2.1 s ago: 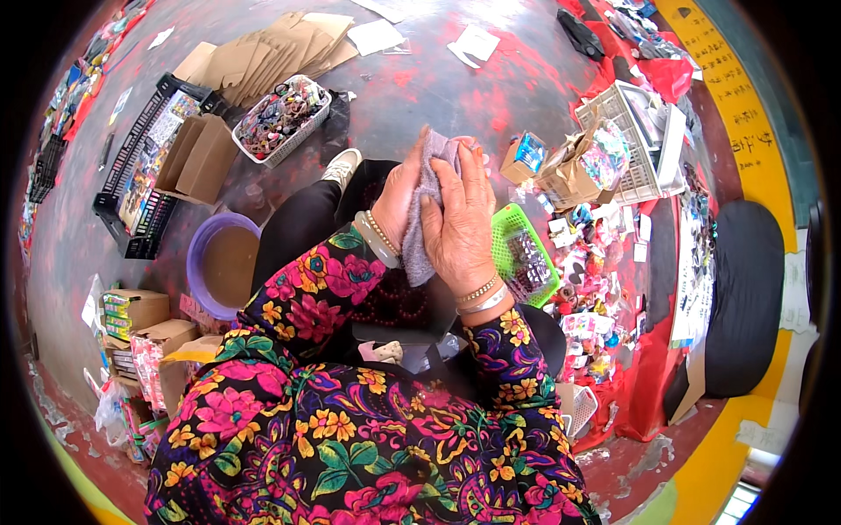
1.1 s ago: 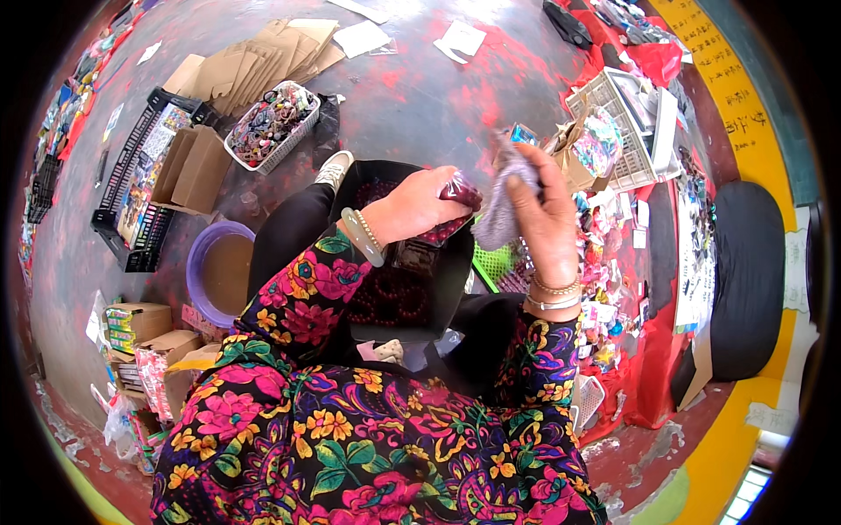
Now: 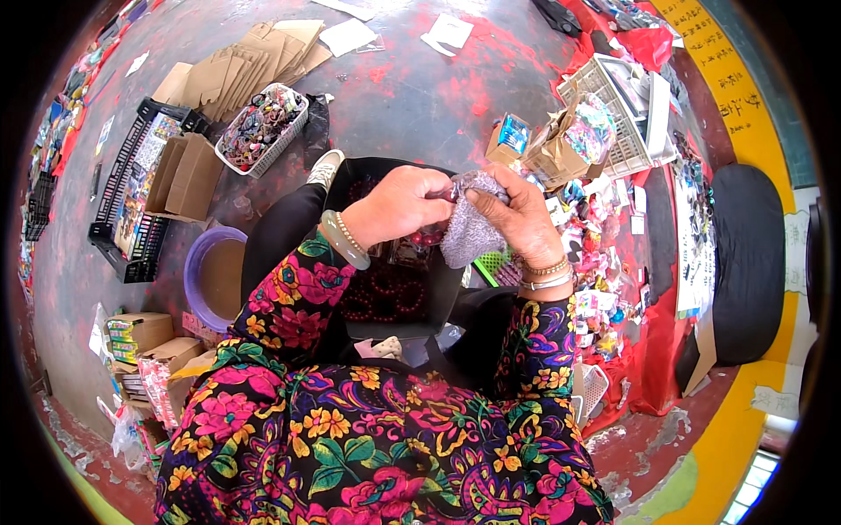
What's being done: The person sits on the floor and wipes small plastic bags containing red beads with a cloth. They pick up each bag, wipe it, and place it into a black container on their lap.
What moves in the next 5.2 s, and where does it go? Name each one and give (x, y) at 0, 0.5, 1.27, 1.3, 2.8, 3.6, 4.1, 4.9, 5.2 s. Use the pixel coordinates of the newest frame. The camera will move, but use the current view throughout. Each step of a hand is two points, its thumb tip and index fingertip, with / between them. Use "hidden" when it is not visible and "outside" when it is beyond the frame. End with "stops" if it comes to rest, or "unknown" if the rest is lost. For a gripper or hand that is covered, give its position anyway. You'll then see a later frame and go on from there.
light purple cloth: (470, 223) (488, 228) (455, 230) (453, 236) (480, 235) (474, 238) (471, 235) (573, 242) (568, 306)
clear bag of red beads: (435, 217) (442, 196) (414, 149) (414, 152) (361, 267) stops
left hand: (453, 211)/(446, 205) (448, 184)/(450, 184) (405, 129)/(418, 123) (406, 129)/(420, 123) (343, 268)/(344, 268) (354, 250)/(331, 243) (346, 269)/(330, 259) (337, 256)/(326, 247) (393, 203)/(385, 199)
right hand: (472, 195)/(473, 187) (487, 196)/(490, 191) (463, 188)/(457, 182) (452, 193)/(448, 189) (479, 193)/(476, 193) (474, 203)/(472, 202) (471, 201)/(468, 202) (607, 206)/(599, 190) (601, 279)/(592, 281)

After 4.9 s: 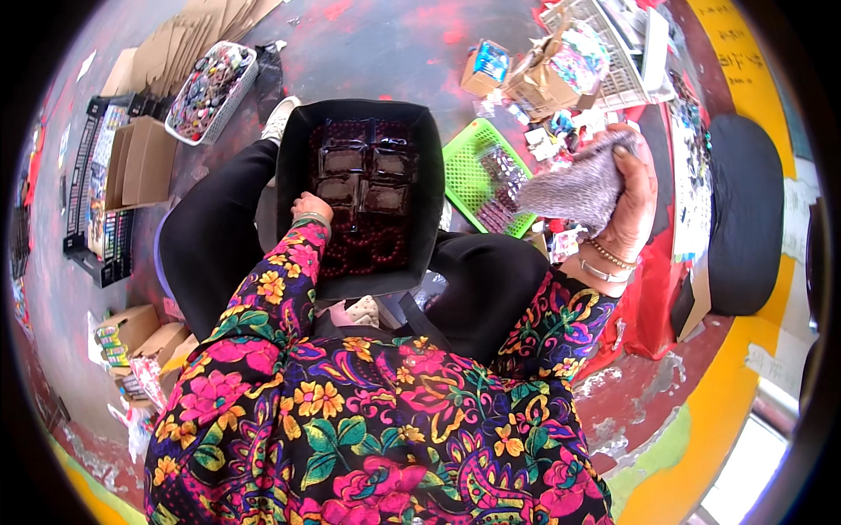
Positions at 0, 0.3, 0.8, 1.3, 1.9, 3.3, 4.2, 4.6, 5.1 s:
light purple cloth: (578, 188) (568, 250) (507, 254) (508, 244) (509, 231) (364, 131) (530, 96) (478, 97) (435, 106)
clear bag of red beads: hidden hidden (496, 216) (489, 212) (515, 193) (367, 66) (419, 110) (415, 104) (392, 121)
clear bag of red beads: hidden hidden hidden (487, 213) (514, 193) (353, 70) (399, 124) (363, 82) (386, 126)
left hand: (317, 205)/(304, 197) (369, 144)/(360, 140) (400, 135)/(394, 130) (406, 153)/(406, 145) (419, 160)/(417, 150) (363, 68)/(395, 55) (396, 97)/(423, 65) (388, 96)/(395, 54) (365, 62)/(415, 75)
right hand: (619, 149)/(609, 130) (603, 224)/(593, 225) (516, 232)/(515, 225) (500, 217)/(502, 211) (516, 206)/(523, 198) (366, 136)/(365, 83) (567, 73)/(544, 57) (491, 75)/(477, 57) (438, 117)/(436, 86)

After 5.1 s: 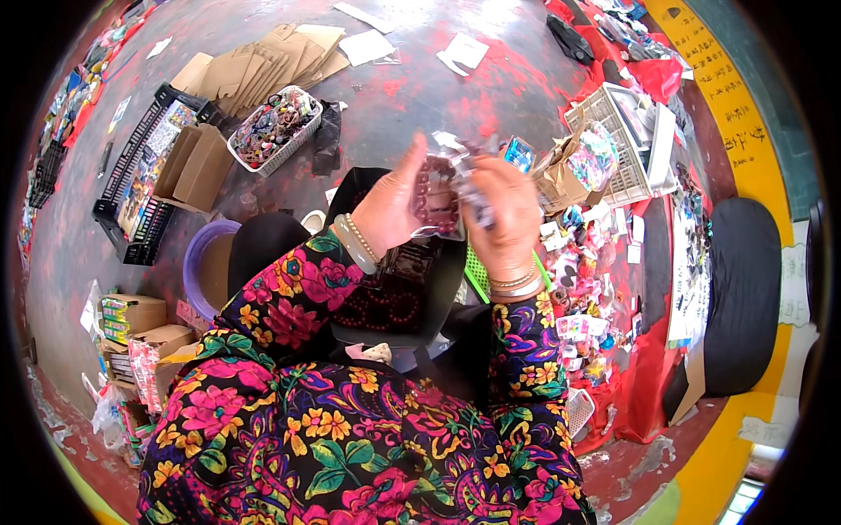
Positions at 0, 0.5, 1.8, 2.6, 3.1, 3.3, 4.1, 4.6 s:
light purple cloth: (473, 186) (518, 181) (422, 181) (485, 205) (506, 206) (478, 181) (477, 193) (482, 203)
clear bag of red beads: (440, 193) (433, 168) (479, 174) (464, 150) (446, 189) (436, 180) (429, 153) (451, 165)
clear bag of red beads: (434, 197) (423, 181) hidden (427, 183) (434, 195) (425, 189) (409, 164) (429, 201)
left hand: (428, 144)/(460, 161) (422, 139)/(443, 137) (423, 160)/(445, 152) (416, 132)/(447, 133) (450, 167)/(463, 165) (442, 156)/(454, 152) (424, 136)/(438, 131) (456, 179)/(461, 158)
right hand: (473, 196)/(477, 172) (559, 171)/(552, 149) (420, 189)/(439, 148) (503, 163)/(493, 163) (519, 164)/(506, 164) (493, 162)/(504, 141) (498, 160)/(481, 146) (477, 174)/(488, 159)

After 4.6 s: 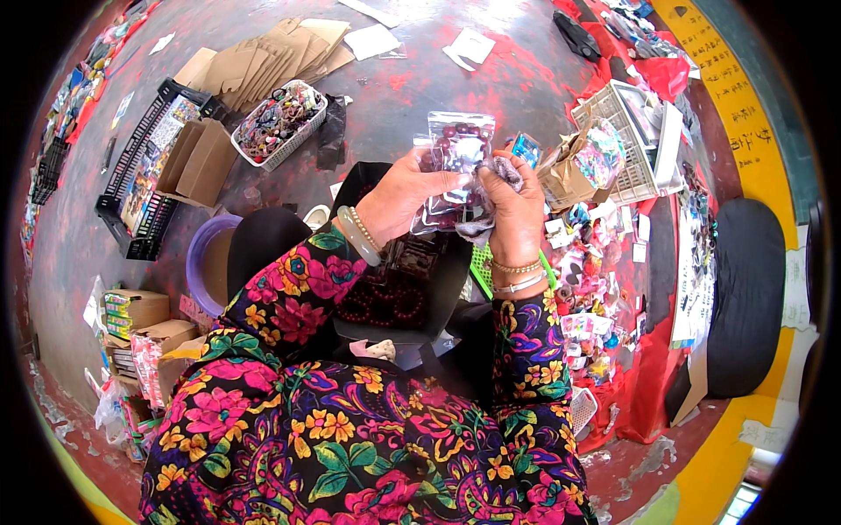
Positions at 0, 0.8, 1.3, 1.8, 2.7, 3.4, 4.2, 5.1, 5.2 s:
light purple cloth: (489, 199) (485, 181) (500, 224) (461, 207) (510, 185) (412, 205) (484, 229) (465, 255) (435, 286)
clear bag of red beads: (459, 160) (460, 199) (467, 163) (457, 166) (459, 195) (419, 153) (429, 179) (442, 215) (422, 252)
clear bag of red beads: (435, 197) (440, 236) (432, 200) (435, 234) (449, 205) (420, 153) (431, 183) (402, 141) (401, 140)
left hand: (463, 175)/(468, 154) (473, 223)/(482, 196) (461, 176)/(467, 151) (460, 163)/(476, 168) (461, 198)/(479, 163) (405, 137)/(432, 144) (435, 137)/(458, 139) (382, 97)/(405, 101) (380, 93)/(402, 99)
right hand: (484, 170)/(496, 154) (490, 162)/(499, 139) (488, 186)/(488, 185) (444, 200)/(454, 195) (524, 158)/(531, 145) (416, 206)/(410, 178) (480, 185)/(477, 183) (473, 221)/(470, 218) (440, 257)/(437, 258)

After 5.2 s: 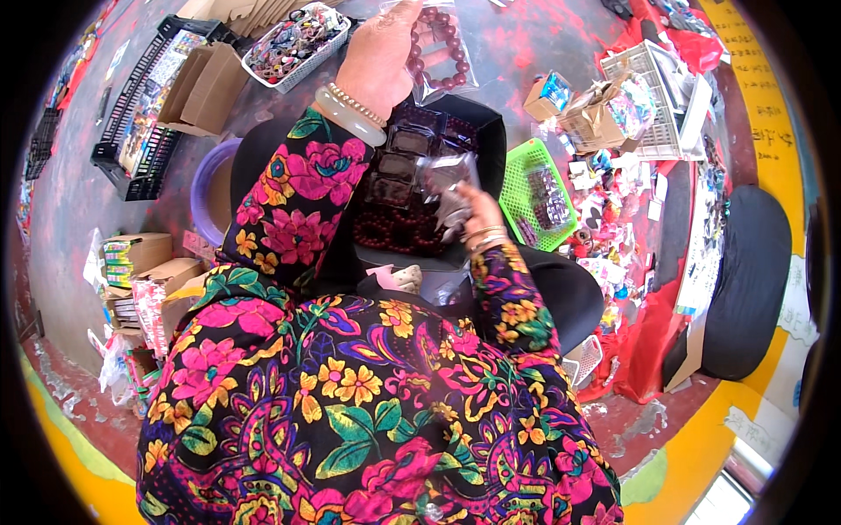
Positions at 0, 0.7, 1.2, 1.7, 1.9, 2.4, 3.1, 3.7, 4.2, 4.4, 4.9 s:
light purple cloth: (453, 214) (422, 242) (485, 149) (529, 101) (530, 130) (539, 147) (508, 152) (461, 89) (519, 63) (463, 85) (517, 67)
clear bag of red beads: (447, 176) (423, 220) stops
clear bag of red beads: (439, 50) (410, 73) (452, 68) (458, 73) (483, 117) (483, 133) (459, 80) (465, 33) (466, 91) (454, 29) (465, 98)
left hand: outside/(443, 7) (386, 23)/(416, 31) (436, 40)/(455, 36) (449, 27)/(477, 32) (493, 80)/(510, 85) (500, 100)/(511, 107) (446, 31)/(481, 38) (437, 15)/(486, 35) (457, 39)/(500, 48) (430, 8)/(483, 19) (458, 36)/(505, 46)
right hand: (459, 184)/(456, 184) (423, 250)/(424, 244) (505, 126)/(483, 126) (573, 73)/(552, 72) (575, 79)/(551, 76) (558, 77)/(540, 78) (566, 157)/(531, 132) (428, 140)/(432, 103) (484, 91)/(480, 90) (438, 135)/(437, 99) (483, 100)/(479, 93)

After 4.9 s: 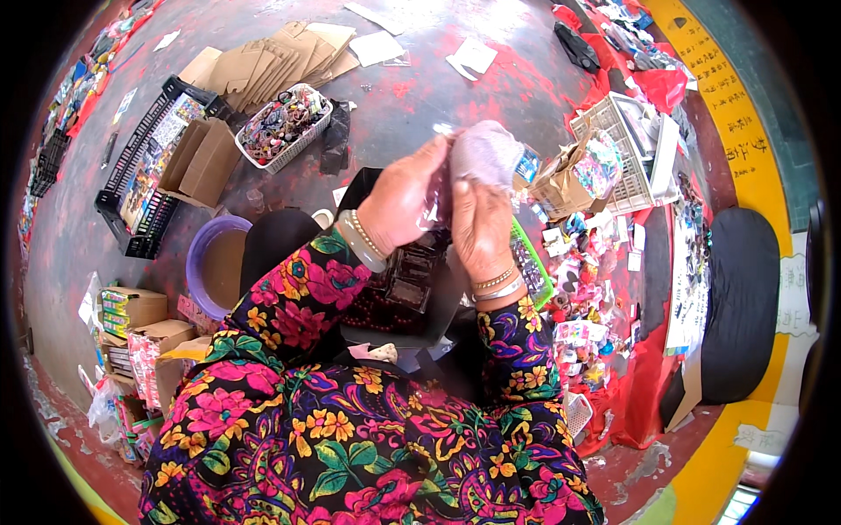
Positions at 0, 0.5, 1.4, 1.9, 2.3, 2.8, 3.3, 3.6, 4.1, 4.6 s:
light purple cloth: (484, 157) (484, 156) (475, 207) (455, 191) (460, 178) (464, 164) (471, 157) (416, 172) (504, 159) (493, 192)
clear bag of red beads: (439, 190) (440, 189) (461, 167) (427, 138) (419, 136) (426, 173) (437, 174) (448, 140) (463, 192) (452, 213)
left hand: (433, 134)/(473, 139) (437, 135)/(473, 134) (464, 159)/(469, 153) (414, 116)/(423, 117) (431, 125)/(425, 111) (419, 128)/(465, 134) (416, 133)/(462, 134) (403, 121)/(457, 128) (465, 178)/(488, 164) (463, 209)/(473, 202)
right hand: (454, 191)/(452, 184) (456, 179)/(451, 177) (492, 170)/(491, 153) (449, 183)/(444, 176) (433, 200)/(441, 191) (467, 184)/(466, 171) (453, 176)/(455, 154) (410, 212)/(409, 174) (508, 162)/(492, 157) (484, 186)/(480, 184)

